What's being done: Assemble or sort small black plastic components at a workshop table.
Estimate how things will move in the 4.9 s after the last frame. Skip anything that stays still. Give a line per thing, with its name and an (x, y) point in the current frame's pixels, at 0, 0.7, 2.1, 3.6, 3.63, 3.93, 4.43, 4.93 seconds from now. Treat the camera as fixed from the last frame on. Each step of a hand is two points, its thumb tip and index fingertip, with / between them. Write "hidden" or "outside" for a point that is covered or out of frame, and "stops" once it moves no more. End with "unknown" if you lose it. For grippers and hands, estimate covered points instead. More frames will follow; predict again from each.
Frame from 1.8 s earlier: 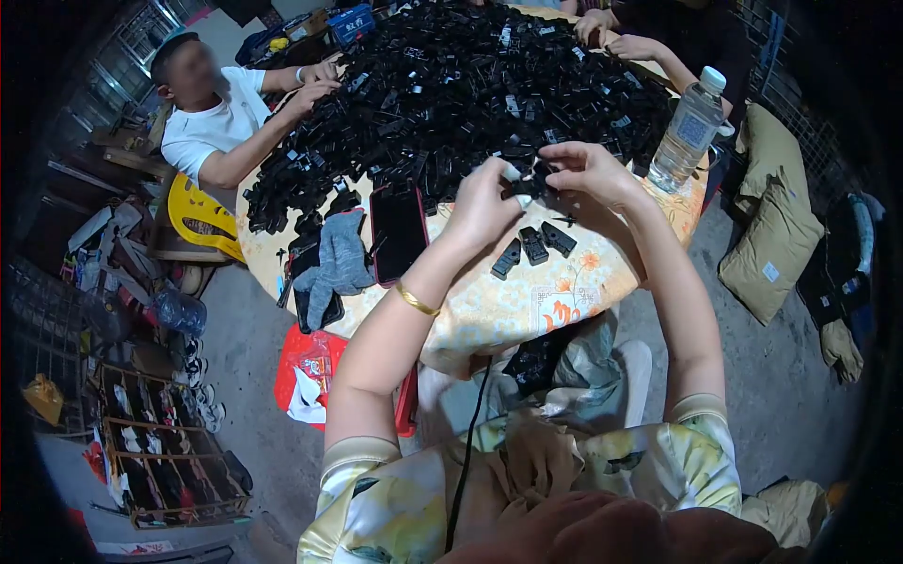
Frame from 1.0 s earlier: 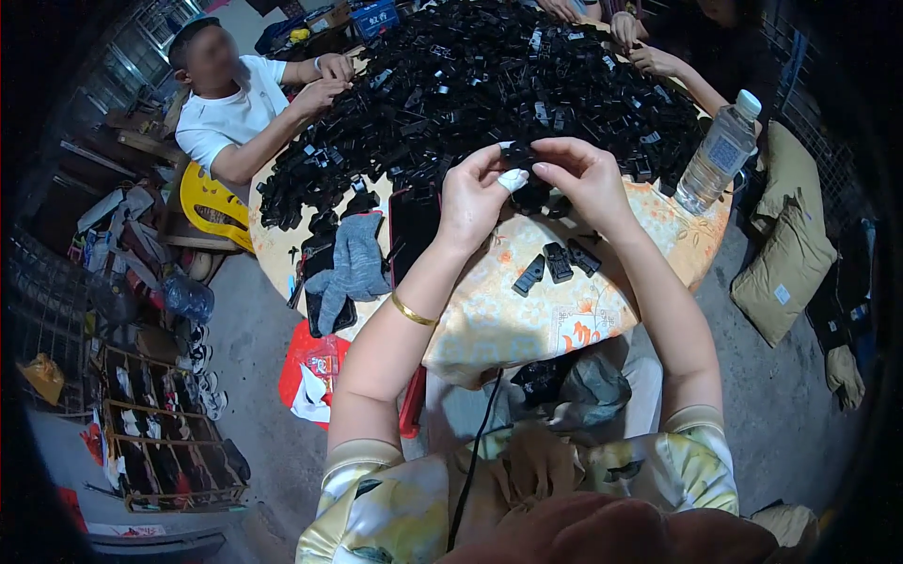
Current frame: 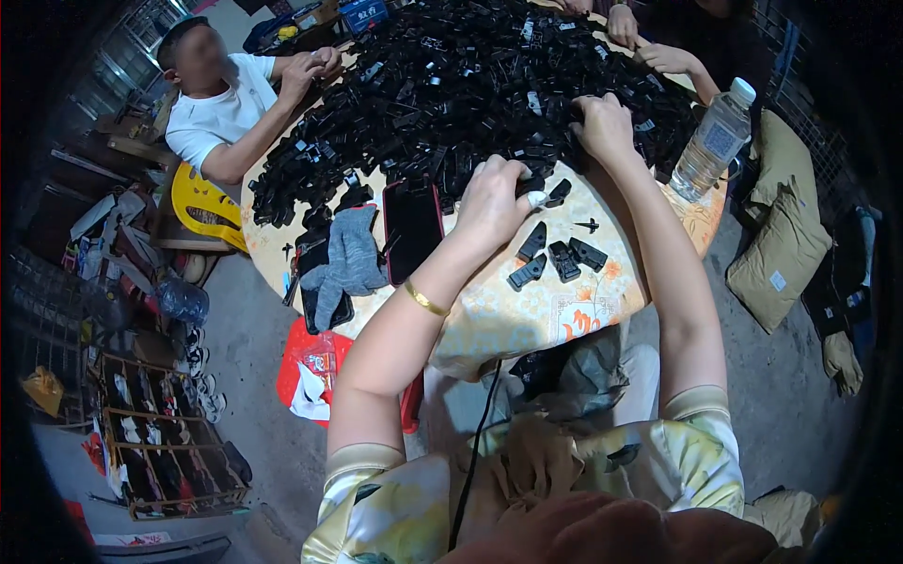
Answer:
black plastic buckle piece: (529, 185) (530, 163) (561, 259) stops
black plastic buckle piece: (559, 192) hidden (557, 190) (527, 153) (526, 153) (521, 152) stops
left hand: (532, 196)/(530, 181) (526, 168)/(521, 148) (548, 210)/(550, 196) (512, 160)/(507, 135) (513, 160)/(508, 135) (503, 157)/(488, 127) (520, 169)/(517, 143) (525, 165)/(513, 133)
right hand: (576, 121)/(580, 107) (548, 185)/(536, 149) (577, 127)/(577, 113) (538, 146)/(530, 145) (537, 147)/(529, 145) (535, 147)/(523, 143) (539, 149)/(531, 142) (537, 158)/(527, 142)

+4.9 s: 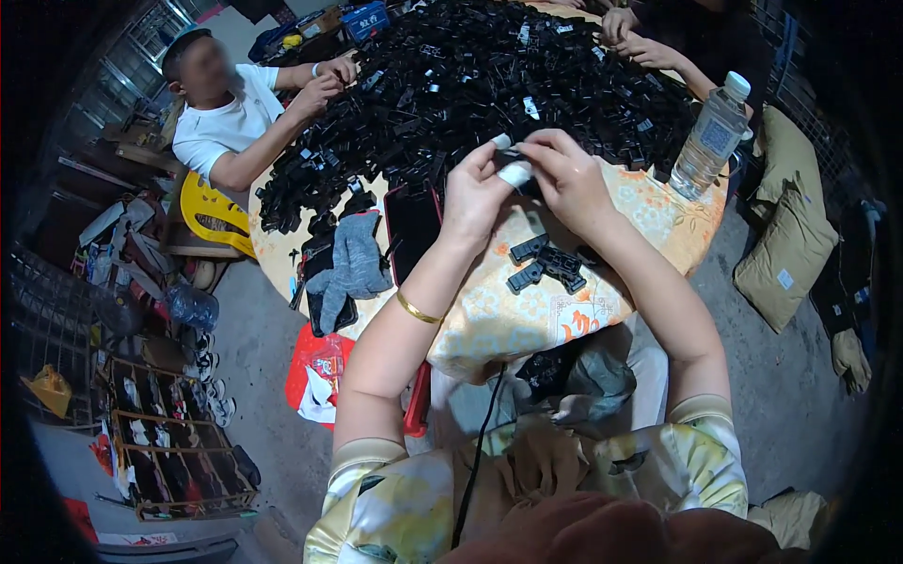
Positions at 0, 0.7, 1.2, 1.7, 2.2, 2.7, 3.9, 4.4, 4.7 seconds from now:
black plastic buckle piece: (514, 158) (527, 308) stops
black plastic buckle piece: hidden (561, 193) (555, 191) (521, 169) (530, 170) (513, 144) (533, 263) stops
black plastic buckle piece: hidden hidden hidden hidden hidden hidden hidden (536, 182) (526, 163)
left hand: (523, 168)/(512, 137) (556, 207)/(557, 186) (546, 208)/(544, 188) (536, 185)/(521, 148) (523, 164)/(527, 145) (513, 159)/(512, 135) (542, 233)/(536, 224) (526, 189)/(519, 177) (520, 160)/(519, 146)
right hand: (535, 161)/(524, 145) (577, 158)/(579, 143) (651, 141)/(652, 138) (608, 161)/(608, 146) (591, 158)/(597, 138) (526, 153)/(527, 133) (575, 210)/(599, 182) (577, 167)/(573, 139) (540, 173)/(532, 147)

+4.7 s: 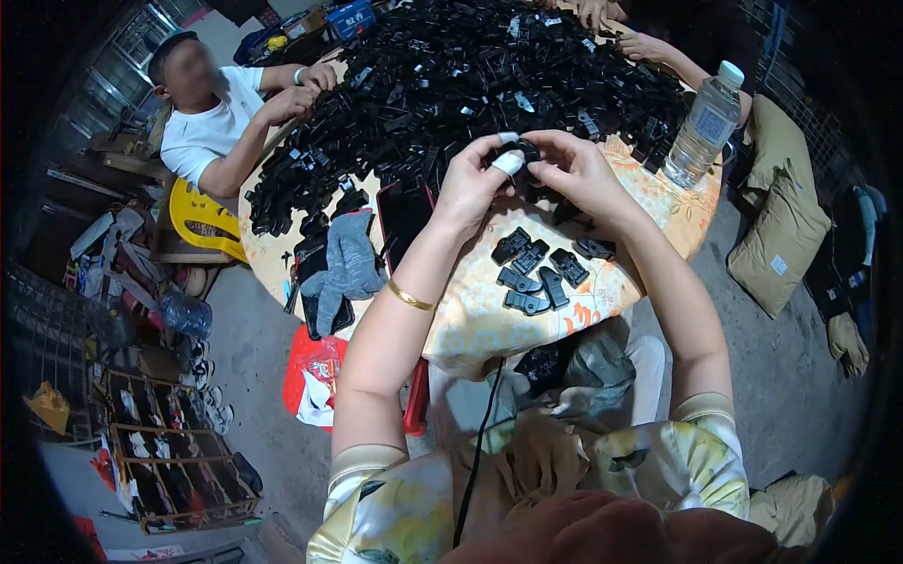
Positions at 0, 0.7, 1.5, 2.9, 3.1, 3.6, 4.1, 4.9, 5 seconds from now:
black plastic buckle piece: (519, 155) (504, 136) (521, 137) (520, 145) (512, 153) (496, 209) (479, 265) stops
black plastic buckle piece: hidden hidden hidden hidden hidden (504, 219) (514, 199) (513, 164) (523, 163)
left hand: (513, 152)/(511, 139) (479, 139)/(461, 113) (511, 150)/(509, 137) (515, 166)/(514, 136) (524, 159)/(521, 136) (508, 235)/(504, 211) (503, 214)/(507, 193) (517, 181)/(520, 157) (522, 180)/(526, 158)
right hand: (534, 165)/(524, 139) (515, 142)/(508, 120) (520, 156)/(522, 120) (529, 161)/(528, 128) (530, 164)/(522, 137) (597, 204)/(589, 184) (585, 170)/(580, 147) (571, 188)/(577, 168) (564, 171)/(576, 156)

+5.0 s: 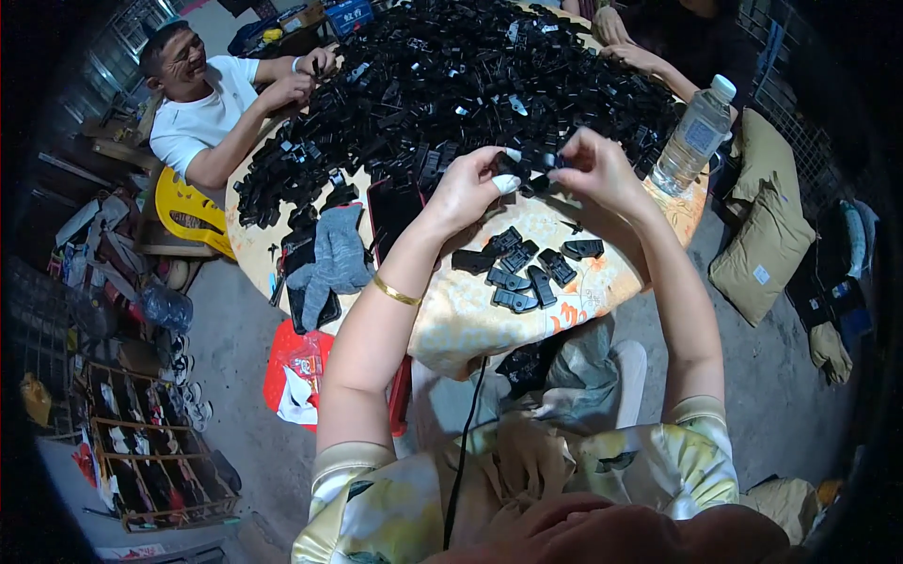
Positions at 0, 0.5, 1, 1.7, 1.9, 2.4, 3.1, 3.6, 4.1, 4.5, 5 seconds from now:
black plastic buckle piece: (511, 166) (500, 148) (507, 148) (500, 242) hidden hidden hidden hidden hidden hidden hidden
black plastic buckle piece: hidden hidden hidden hidden hidden (512, 172) (492, 157) (476, 171) (480, 189) (502, 183) (503, 207)
left hand: (510, 183)/(514, 162) (506, 165)/(507, 141) (508, 167)/(511, 142) (508, 196)/(504, 171) (525, 227)/(520, 215) (506, 194)/(499, 175) (483, 152)/(500, 141) (462, 137)/(497, 158) (476, 147)/(495, 170) (499, 180)/(514, 178) (500, 199)/(500, 176)
right hand: (551, 176)/(563, 161) (519, 154)/(518, 137) (520, 159)/(524, 125) (553, 146)/(550, 131) (545, 195)/(544, 173) (532, 160)/(541, 143) (496, 158)/(505, 145) (508, 173)/(494, 149) (507, 190)/(496, 172) (509, 190)/(491, 146) (549, 133)/(553, 121)

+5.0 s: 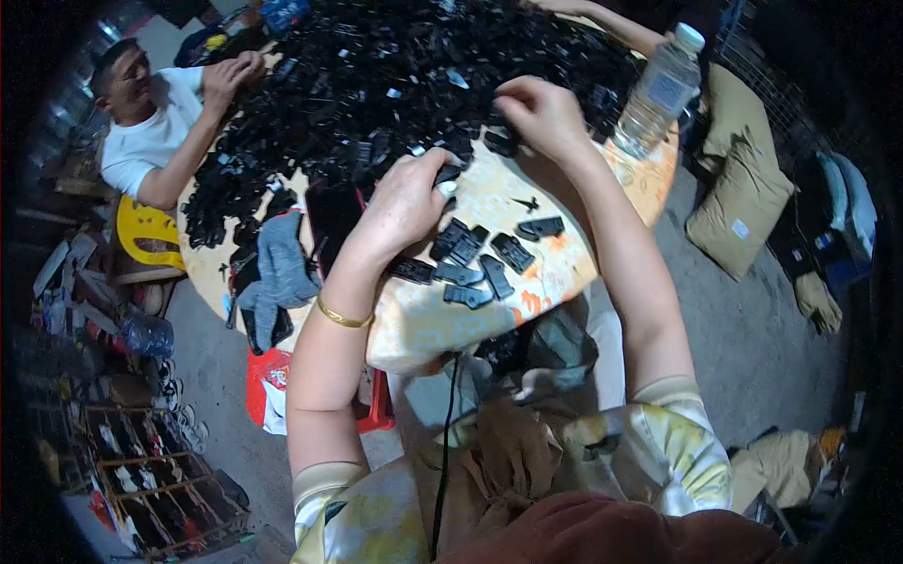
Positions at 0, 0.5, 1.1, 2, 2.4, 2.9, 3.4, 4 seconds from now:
black plastic buckle piece: (432, 204) (435, 231) (435, 231) (435, 231) (435, 231) hidden hidden hidden
black plastic buckle piece: hidden (369, 151) (433, 136) (472, 192) (487, 215) (488, 213) (496, 228) (496, 228)
black plastic buckle piece: hidden hidden hidden hidden hidden hidden (429, 180) (438, 156)
left hand: (450, 183)/(448, 158) (378, 155)/(358, 148) (447, 151)/(422, 119) (434, 136)/(433, 112) (451, 200)/(449, 178) (472, 221)/(476, 200) (424, 193)/(411, 177) (416, 158)/(440, 147)
right hand: (501, 105)/(504, 91) (485, 133)/(502, 121) (456, 146)/(454, 117) (475, 122)/(473, 98) (490, 136)/(480, 125) (484, 173)/(482, 147) (479, 179)/(480, 156) (464, 157)/(460, 145)

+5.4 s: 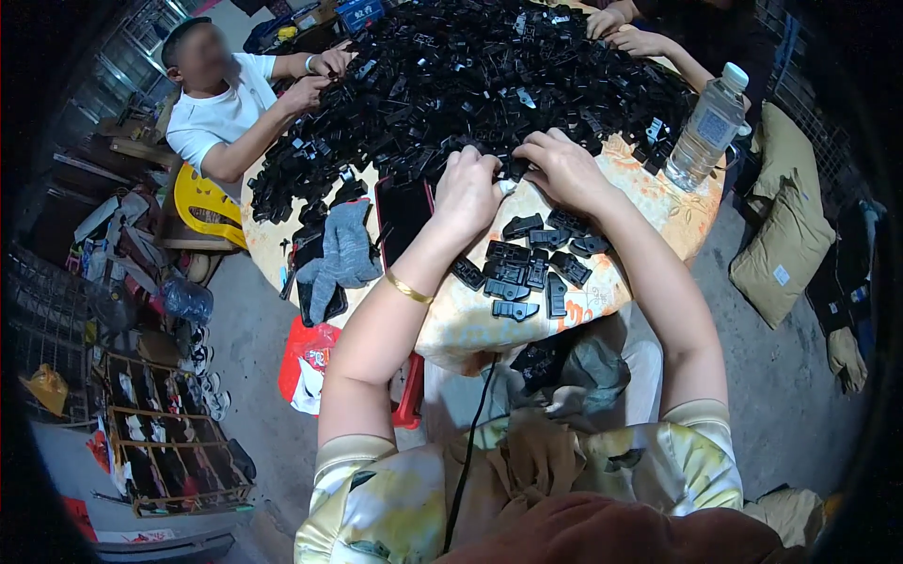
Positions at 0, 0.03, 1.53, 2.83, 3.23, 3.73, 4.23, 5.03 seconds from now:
black plastic buckle piece: (508, 169) (508, 169) (530, 178) (569, 221) stops
black plastic buckle piece: hidden hidden hidden hidden (587, 133) (515, 136) (514, 133) hidden
left hand: (504, 184)/(500, 171) (501, 182)/(498, 168) (521, 194)/(525, 175) (548, 159)/(548, 145) (578, 149)/(568, 134) (518, 161)/(523, 137) (513, 153)/(517, 132) (556, 231)/(559, 198)
right hand: (532, 173)/(523, 155) (531, 174)/(524, 156) (541, 145)/(532, 131) (639, 90)/(643, 75) (588, 99)/(593, 85) (531, 151)/(526, 127) (528, 150)/(528, 125) (552, 137)/(547, 120)

